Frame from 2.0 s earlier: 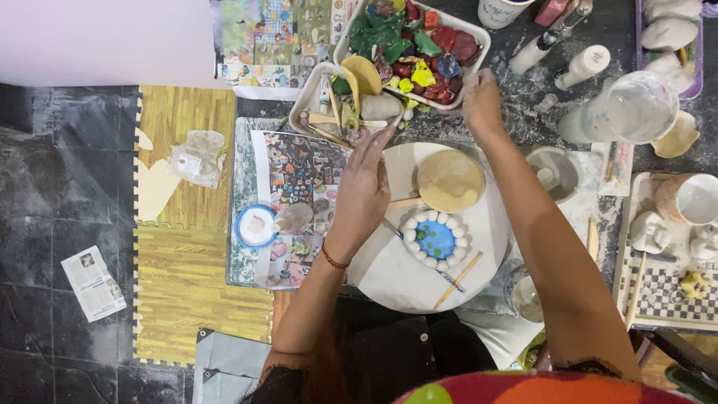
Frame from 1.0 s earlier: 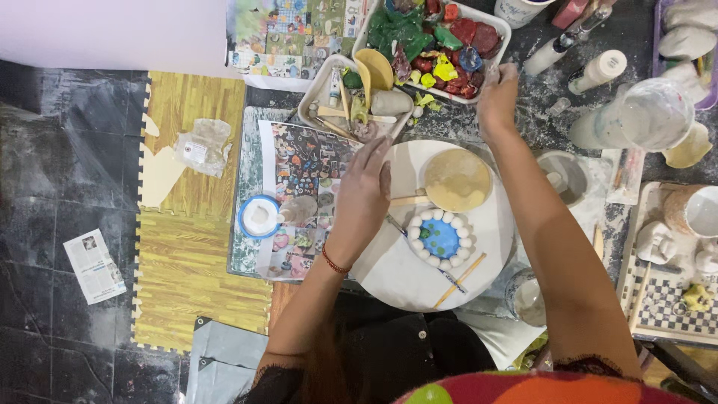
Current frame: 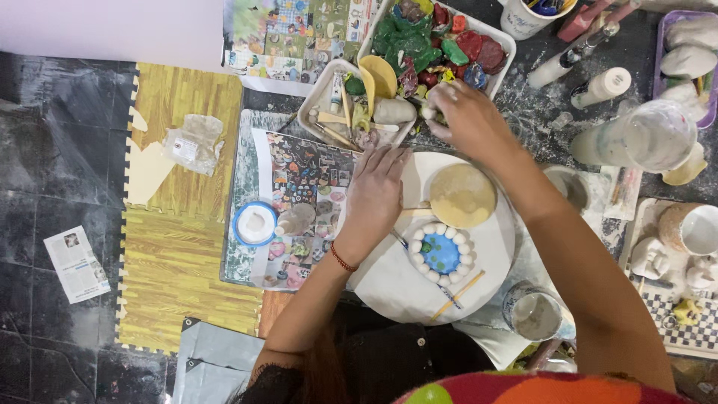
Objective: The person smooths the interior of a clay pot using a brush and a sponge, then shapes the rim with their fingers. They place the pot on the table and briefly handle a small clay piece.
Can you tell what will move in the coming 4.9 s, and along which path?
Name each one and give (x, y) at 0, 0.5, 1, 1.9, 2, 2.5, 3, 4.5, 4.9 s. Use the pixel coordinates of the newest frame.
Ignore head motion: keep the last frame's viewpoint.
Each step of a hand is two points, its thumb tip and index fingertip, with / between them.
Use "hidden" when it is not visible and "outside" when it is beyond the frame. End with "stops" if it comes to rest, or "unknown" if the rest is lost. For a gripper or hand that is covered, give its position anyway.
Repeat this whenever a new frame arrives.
oblong lump of gray clay: (394, 111) (394, 111) (394, 111) (473, 82) (515, 105) outside hidden hidden hidden
small cup of murky water: (533, 313) (533, 313) (533, 313) (533, 313) (533, 313) (533, 313) (533, 313) (554, 324) (579, 345)
left hand: (396, 183)/(406, 149) (382, 180)/(387, 136) (376, 167)/(379, 124) (477, 92)/(481, 69) (519, 99)/(541, 88) outside outside (539, 327)/(573, 297) (565, 383)/(604, 322)
right hand: (430, 123)/(434, 108) (415, 137)/(419, 124) (436, 105)/(437, 104) (541, 134)/(524, 149) (577, 149)/(554, 160) outside outside (569, 346)/(576, 323) (646, 351)/(644, 340)

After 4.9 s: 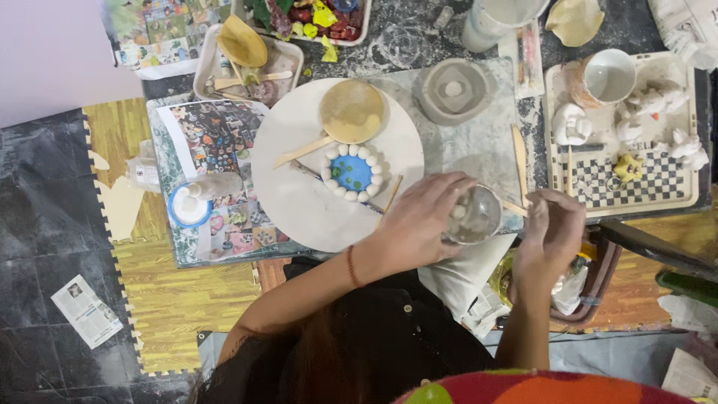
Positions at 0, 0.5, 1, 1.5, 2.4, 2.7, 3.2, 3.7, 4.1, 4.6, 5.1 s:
round white pottery turntable: (338, 165) (349, 170) (425, 185) (435, 188) stops
small cup of murky water: (470, 214) (335, 181) (304, 180) (318, 177) (320, 164) stops
small pinkish clay figure: (261, 91) (261, 91) (261, 91) (261, 91) (261, 91) (261, 91) (262, 92) (296, 153) (314, 183) (313, 185) (310, 178)
left hand: (464, 252)/(472, 180) (351, 221)/(312, 149) (324, 209)/(272, 151) (327, 201)/(289, 151) (260, 161)/(248, 141) (262, 163)/(246, 139) (260, 161)/(243, 136) (279, 169)/(288, 148) (288, 196)/(287, 180) (279, 194)/(294, 159) (288, 195)/(297, 156)
right hand: (532, 200)/(534, 192) (423, 195)/(422, 196) (513, 194)/(511, 192) (484, 160)/(490, 147) (266, 112)/(245, 91) (252, 102)/(249, 74) (264, 101)/(260, 71) (296, 168)/(290, 132) (327, 185)/(319, 170) (334, 193)/(327, 186) (314, 187)/(312, 172)

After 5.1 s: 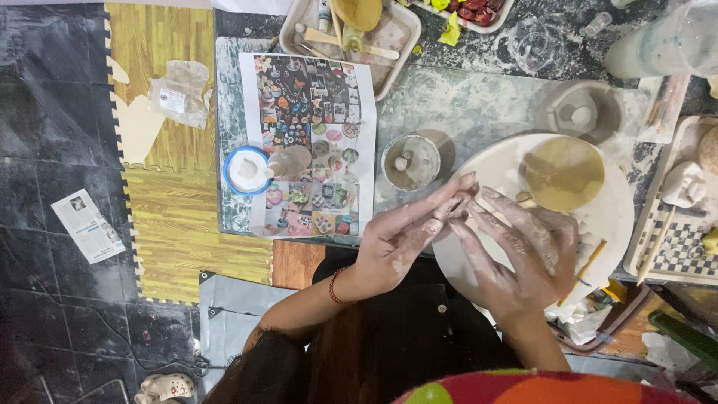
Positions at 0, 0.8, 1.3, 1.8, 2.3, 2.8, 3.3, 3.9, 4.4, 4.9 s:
small pinkish clay figure: (454, 206) (462, 214) (465, 208) (466, 212) (466, 210) (464, 210) (469, 217) (460, 248) (463, 246) (457, 239)
left hand: (437, 229)/(456, 183) (451, 233)/(466, 197) (451, 231)/(461, 183) (454, 235)/(467, 193) (454, 234)/(464, 188) (451, 233)/(458, 185) (453, 235)/(460, 203) (437, 265)/(442, 258) (447, 270)/(452, 242) (441, 264)/(445, 217)
right hand: (464, 223)/(477, 211) (475, 223)/(483, 219) (479, 218)/(493, 219) (477, 220)/(492, 218) (479, 215)/(493, 214) (478, 219)/(494, 215) (473, 235)/(492, 214) (464, 272)/(487, 258) (479, 261)/(494, 252) (468, 246)/(483, 233)

